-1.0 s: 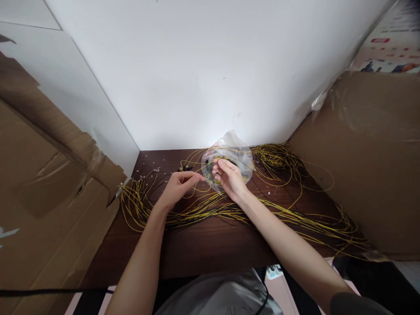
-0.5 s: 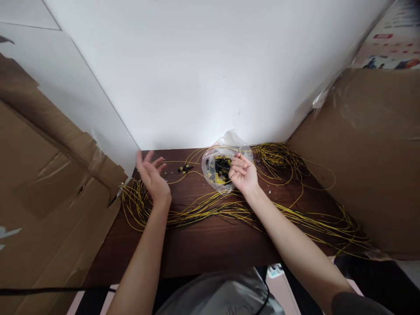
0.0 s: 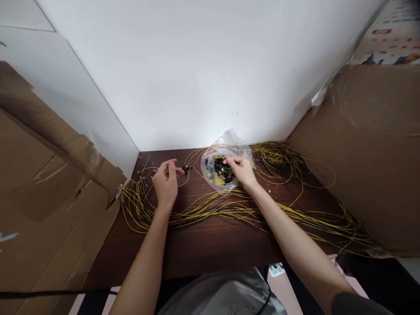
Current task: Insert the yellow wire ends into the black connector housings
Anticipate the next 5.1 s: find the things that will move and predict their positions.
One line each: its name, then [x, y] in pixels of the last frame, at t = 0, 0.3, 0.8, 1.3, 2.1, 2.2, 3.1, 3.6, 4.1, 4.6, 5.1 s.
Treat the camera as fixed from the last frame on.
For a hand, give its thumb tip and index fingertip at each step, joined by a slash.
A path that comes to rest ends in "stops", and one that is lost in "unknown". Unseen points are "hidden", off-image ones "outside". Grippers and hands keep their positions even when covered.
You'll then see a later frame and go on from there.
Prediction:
thin yellow wire: [197, 170] [197, 173] [216, 178] [213, 175] [209, 179] [209, 179] [210, 172] [209, 171] [209, 172] [211, 167] [224, 159]
left hand: [174, 162]/[177, 160] [187, 168]/[190, 166] [213, 187]/[223, 184] [210, 183]/[216, 183] [204, 179]/[208, 178] [204, 179]/[208, 178] [207, 177]/[206, 172] [208, 174]/[207, 173] [206, 173]/[204, 169] [206, 173]/[204, 171] [211, 177]/[214, 177]
right hand: [226, 157]/[223, 162] [219, 171]/[216, 168] [221, 171]/[215, 170] [219, 173]/[213, 172] [211, 178]/[212, 176] [211, 179]/[212, 174] [212, 173]/[208, 171] [210, 172]/[207, 172] [210, 173]/[210, 173] [211, 171]/[209, 166] [236, 150]/[233, 157]

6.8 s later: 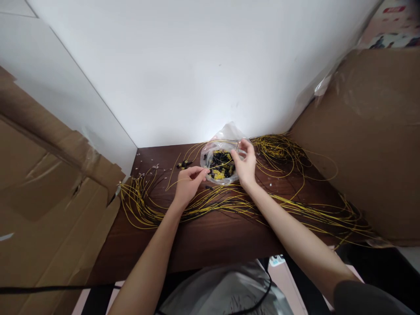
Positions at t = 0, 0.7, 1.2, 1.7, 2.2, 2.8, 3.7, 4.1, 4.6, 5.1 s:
thin yellow wire: [222, 164] [207, 170] [207, 168] [206, 169] [206, 167] [209, 162] [205, 168] [215, 158] [215, 170] [210, 173]
left hand: [209, 171]/[210, 174] [204, 170]/[205, 169] [204, 170]/[205, 170] [204, 170]/[204, 169] [197, 168]/[196, 167] [201, 171]/[199, 170] [205, 171]/[204, 171] [202, 169]/[201, 169] [201, 168]/[200, 168] [210, 175]/[209, 175]
right hand: [232, 150]/[240, 140] [210, 170]/[212, 173] [211, 170]/[211, 172] [208, 171]/[208, 171] [215, 165]/[218, 168] [221, 156]/[222, 158] [212, 170]/[204, 167] [232, 150]/[229, 153] [240, 152]/[234, 143] [211, 175]/[207, 175]

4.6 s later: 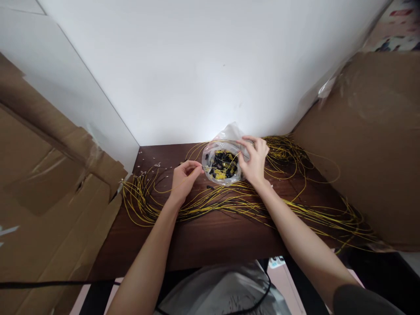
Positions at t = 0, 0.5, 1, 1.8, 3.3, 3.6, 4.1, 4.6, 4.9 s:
thin yellow wire: [217, 170] [211, 172] [214, 159] [219, 155] [208, 168] stops
left hand: [203, 168]/[202, 168] [212, 175]/[211, 174] [193, 162]/[191, 162] [195, 165]/[193, 165] [207, 169]/[207, 168] stops
right hand: [242, 152]/[237, 143] [212, 174]/[208, 174] [234, 158]/[233, 163] [250, 156]/[249, 155] [213, 168]/[211, 170] stops

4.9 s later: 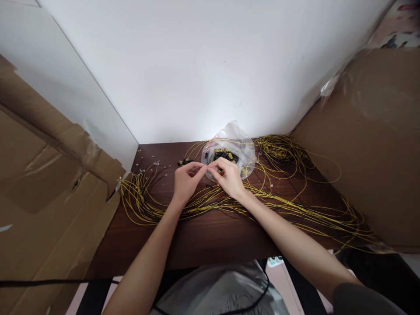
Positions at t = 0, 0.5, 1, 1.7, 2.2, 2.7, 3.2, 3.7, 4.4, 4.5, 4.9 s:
black connector housing: [209, 186] [209, 186] [209, 186] [204, 167] stops
left hand: [207, 168]/[207, 169] [205, 167]/[205, 168] [202, 180]/[210, 179] [205, 171]/[204, 165] [210, 172]/[207, 166] [206, 170]/[202, 165] [204, 172]/[207, 166] [204, 170]/[207, 165] [209, 173]/[210, 166] [208, 174]/[211, 166] [206, 171]/[210, 166]
right hand: [210, 169]/[208, 171] [208, 169]/[207, 170] [213, 162]/[213, 164] [211, 167]/[209, 170] [210, 167]/[208, 169] [213, 167]/[212, 170] [211, 171]/[210, 173] [212, 170]/[210, 172] [212, 169]/[210, 171] stops

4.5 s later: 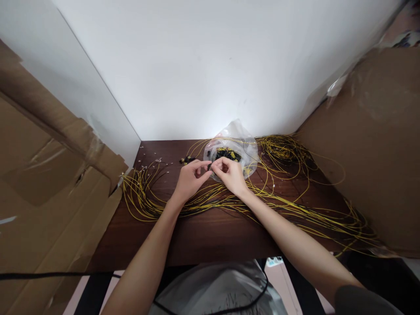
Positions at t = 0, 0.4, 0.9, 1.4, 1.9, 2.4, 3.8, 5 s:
left hand: [210, 172]/[213, 164] [208, 168]/[212, 164] [209, 168]/[212, 164] [209, 169]/[213, 166] [208, 168]/[212, 166] [209, 170]/[213, 167] [208, 167]/[211, 163] [204, 163]/[205, 159]

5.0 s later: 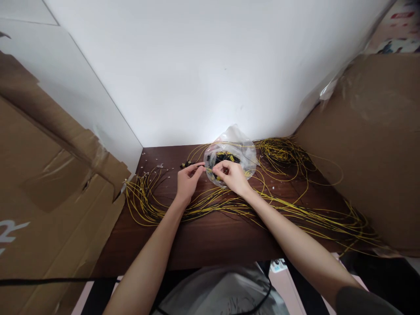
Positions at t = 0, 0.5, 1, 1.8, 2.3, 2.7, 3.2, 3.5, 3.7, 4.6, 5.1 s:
black connector housing: [203, 165] [203, 166] [212, 168] stops
left hand: [204, 167]/[205, 164] [201, 164]/[207, 168] [208, 170]/[211, 168] [200, 169]/[202, 167] [208, 174]/[209, 173] [205, 174]/[208, 173] [206, 175]/[209, 172] [201, 171]/[207, 167] [197, 169]/[203, 166] [203, 171]/[203, 173] [192, 164]/[192, 164]

